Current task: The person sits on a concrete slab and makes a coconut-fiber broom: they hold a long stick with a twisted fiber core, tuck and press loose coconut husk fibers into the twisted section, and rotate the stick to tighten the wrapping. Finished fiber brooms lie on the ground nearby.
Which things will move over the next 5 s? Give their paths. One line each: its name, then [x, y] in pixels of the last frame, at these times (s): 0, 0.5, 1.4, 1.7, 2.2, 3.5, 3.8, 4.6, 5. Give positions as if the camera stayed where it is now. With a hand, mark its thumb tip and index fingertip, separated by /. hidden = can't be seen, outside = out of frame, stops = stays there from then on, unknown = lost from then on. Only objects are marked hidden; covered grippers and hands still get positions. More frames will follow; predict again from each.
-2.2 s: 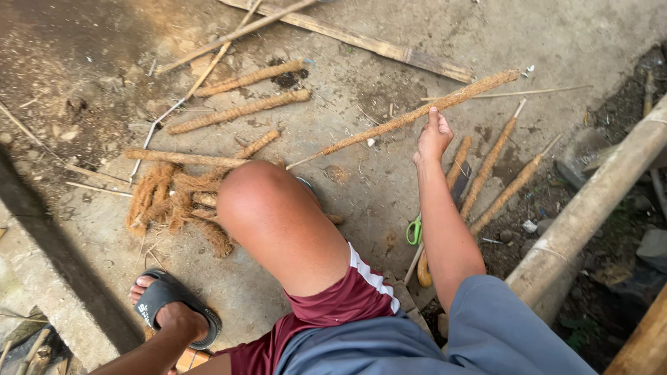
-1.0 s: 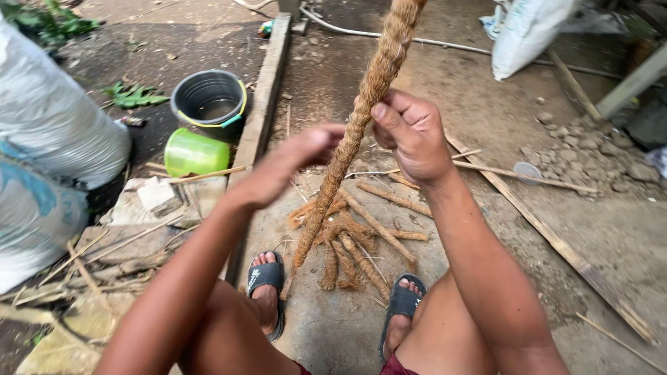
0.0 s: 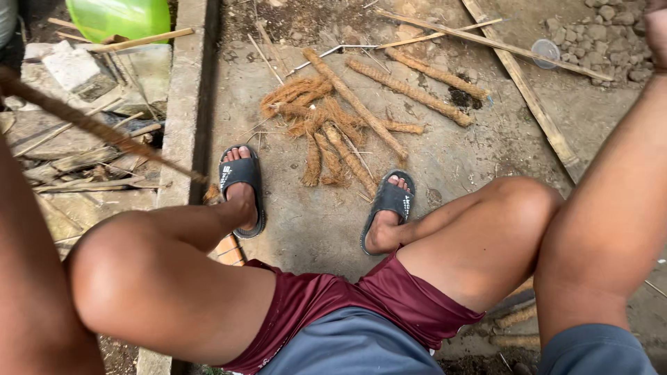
long fiber-wrapped stick: [57, 107] hidden hidden [206, 109] [235, 76] [284, 48] [299, 57] [299, 41] [304, 40]
clump of loose coconut fiber: [328, 156] [328, 156] [328, 156] [328, 156] [315, 154] [319, 134] [323, 107] [325, 74] [321, 73]
left hand: [80, 37]/[114, 66] [267, 163]/[267, 183] [286, 69]/[270, 98] outside/[269, 28] outside/[239, 16] [282, 10]/[293, 57] [296, 22]/[308, 65] [299, 24]/[312, 63] [298, 24]/[324, 33]

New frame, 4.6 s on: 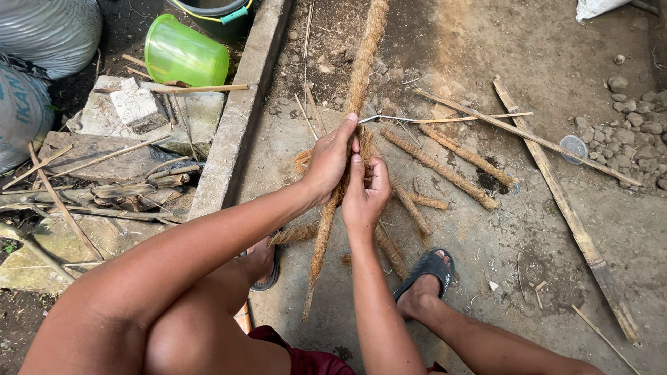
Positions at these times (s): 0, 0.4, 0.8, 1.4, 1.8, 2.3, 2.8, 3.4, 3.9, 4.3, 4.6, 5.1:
long fiber-wrapped stick: [347, 130] [351, 130] [354, 135] [360, 135] [362, 136] [368, 135] [384, 144] [411, 153] [410, 147] [415, 153] [429, 179] [436, 149]
clump of loose coconut fiber: [364, 156] [361, 156] [361, 158] [350, 175] [347, 172] [352, 167] [366, 170] [379, 189] [396, 174] [382, 185] [381, 205] [415, 160]
left hand: [350, 117]/[355, 149] [350, 119]/[370, 125] [357, 120]/[374, 141] [358, 126]/[375, 142] [361, 126]/[372, 150] [363, 135]/[371, 138] [375, 147]/[386, 146] [397, 160]/[414, 137] [403, 162]/[402, 136] [402, 160]/[418, 126] [407, 174]/[439, 153] [414, 187]/[423, 126]
right hand: [360, 158]/[358, 165] [356, 160]/[364, 147] [355, 164]/[369, 145] [385, 162]/[381, 134] [388, 170]/[377, 164] [470, 178]/[455, 193] [408, 165]/[405, 149] [410, 175]/[405, 169] [415, 175]/[425, 147] [412, 183]/[418, 159] [428, 200]/[420, 170] [440, 162]/[441, 179]

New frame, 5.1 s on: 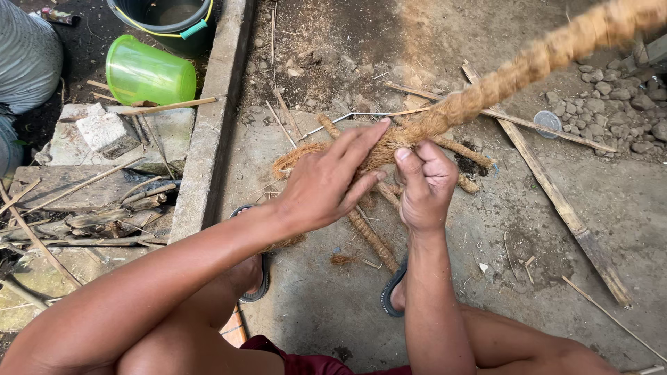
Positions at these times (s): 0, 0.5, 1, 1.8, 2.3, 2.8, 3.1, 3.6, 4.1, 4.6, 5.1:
long fiber-wrapped stick: [396, 141] [402, 145] [410, 162] [383, 122] [393, 139] [396, 141] [398, 137] [393, 134] [386, 130] [375, 129] [377, 129]
clump of loose coconut fiber: [380, 154] [378, 163] [378, 180] [366, 134] [363, 152] [376, 147] [372, 145] [374, 139] [357, 137] [348, 129] [349, 142]
left hand: [379, 181]/[378, 120] [374, 191]/[384, 123] [379, 191]/[385, 111] [363, 163]/[357, 109] [373, 176]/[376, 130] [367, 171]/[369, 150] [358, 153]/[358, 144] [358, 152]/[353, 141] [367, 158]/[361, 125] [352, 138]/[347, 119] [360, 149]/[361, 124]
right hand: [402, 153]/[406, 170] [389, 164]/[404, 170] [402, 186]/[392, 151] [397, 147]/[399, 126] [384, 161]/[395, 171] [395, 155]/[399, 164] [392, 156]/[388, 157] [389, 153]/[389, 160] [379, 146]/[385, 161] [369, 140]/[373, 153] [372, 139]/[377, 155]

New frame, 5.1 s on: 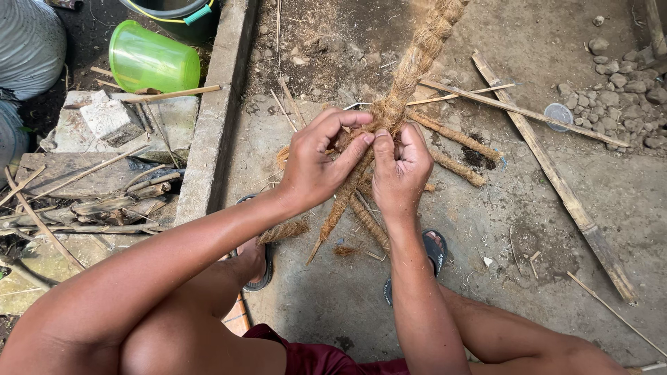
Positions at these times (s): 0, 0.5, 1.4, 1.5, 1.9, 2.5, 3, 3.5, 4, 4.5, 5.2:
long fiber-wrapped stick: [386, 119] [386, 120] [373, 111] [371, 113] [372, 120] [367, 105] [355, 112] [359, 114] [358, 114] [359, 127] [361, 137]
clump of loose coconut fiber: [356, 132] [359, 137] [355, 128] [356, 131] [361, 136] [361, 120] [353, 140] [355, 148] [353, 148] [353, 160] [351, 169]
left hand: [368, 139]/[369, 114] [370, 146]/[374, 112] [360, 137]/[362, 107] [360, 139]/[357, 109] [364, 145]/[362, 108] [355, 127]/[353, 93] [337, 113]/[347, 132] [338, 112]/[353, 121] [346, 117]/[352, 122] [351, 124]/[366, 134] [346, 122]/[367, 144]
right hand: [380, 129]/[385, 146] [386, 129]/[391, 149] [378, 140]/[368, 124] [378, 144]/[366, 130] [380, 132]/[374, 127] [366, 137]/[377, 121] [359, 142]/[362, 135] [372, 136]/[374, 130] [367, 133]/[369, 132] [366, 148]/[380, 139] [367, 152]/[374, 122]

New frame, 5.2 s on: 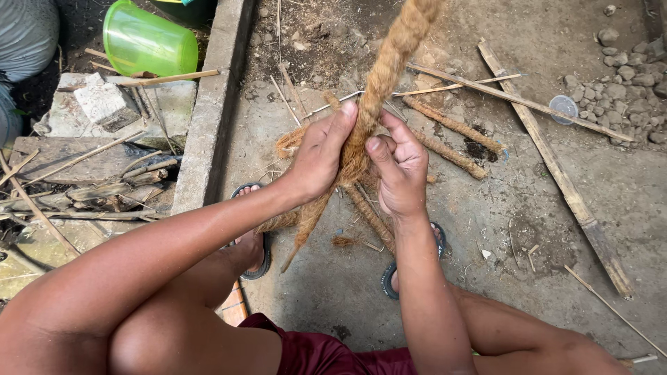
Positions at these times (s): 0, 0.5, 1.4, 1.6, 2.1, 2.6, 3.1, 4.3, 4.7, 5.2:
long fiber-wrapped stick: [363, 125] [384, 104] [366, 102] [359, 101] [375, 137] [386, 111] [373, 107] [392, 130] [416, 104] [429, 109]
clump of loose coconut fiber: [352, 158] [361, 128] [356, 121] [349, 120] [352, 174] [366, 134] [361, 128] [357, 168] [387, 134] [399, 144]
left hand: [348, 108]/[369, 133] [377, 149]/[376, 118] [371, 134]/[371, 106] [365, 132]/[365, 112] [355, 163]/[362, 173] [369, 135]/[370, 127] [359, 125]/[359, 140] [363, 127]/[383, 166] [384, 159]/[372, 109] [379, 164]/[381, 143]
right hand: [369, 141]/[376, 109] [384, 123]/[381, 107] [382, 123]/[380, 126] [379, 137]/[383, 118] [376, 166]/[376, 143] [384, 125]/[387, 129] [384, 145]/[391, 142] [398, 144]/[384, 129] [425, 114]/[418, 123] [447, 105]/[435, 124]

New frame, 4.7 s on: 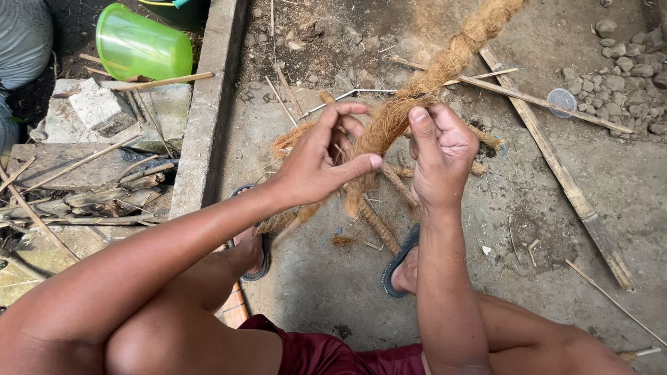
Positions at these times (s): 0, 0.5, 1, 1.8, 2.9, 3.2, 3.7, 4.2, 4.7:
long fiber-wrapped stick: [409, 102] [422, 107] [429, 103] [439, 97] [427, 103] [391, 86] [396, 45] [459, 84] [470, 45]
clump of loose coconut fiber: [380, 133] [393, 142] [400, 130] [388, 127] [393, 137] [378, 109] [368, 84] [407, 135] [420, 87]
left hand: [378, 159]/[365, 108] [374, 163]/[375, 142] [362, 154]/[384, 135] [376, 174]/[376, 104] [380, 162]/[389, 137] [374, 108]/[385, 118] [382, 93]/[384, 70] [414, 109]/[428, 152] [438, 105]/[431, 48]
right hand: [418, 111]/[411, 121] [439, 103]/[428, 122] [449, 107]/[433, 120] [433, 116]/[435, 94] [410, 131]/[400, 131] [383, 124]/[396, 129] [428, 91]/[447, 131] [461, 131]/[468, 134] [456, 84]/[456, 95]

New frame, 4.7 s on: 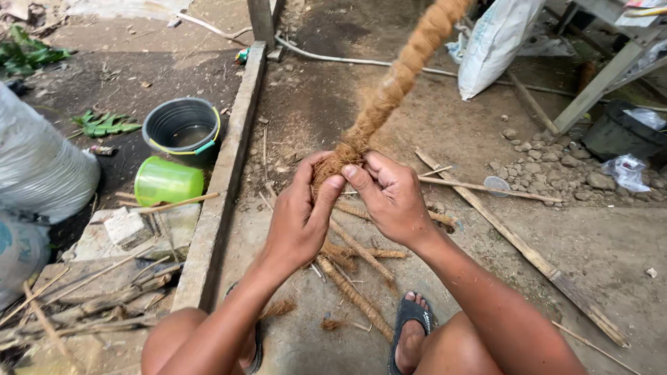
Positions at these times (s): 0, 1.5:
long fiber-wrapped stick: [347, 154] [351, 168]
clump of loose coconut fiber: [329, 175] [344, 203]
left hand: [334, 180]/[333, 158] [329, 185]/[318, 160]

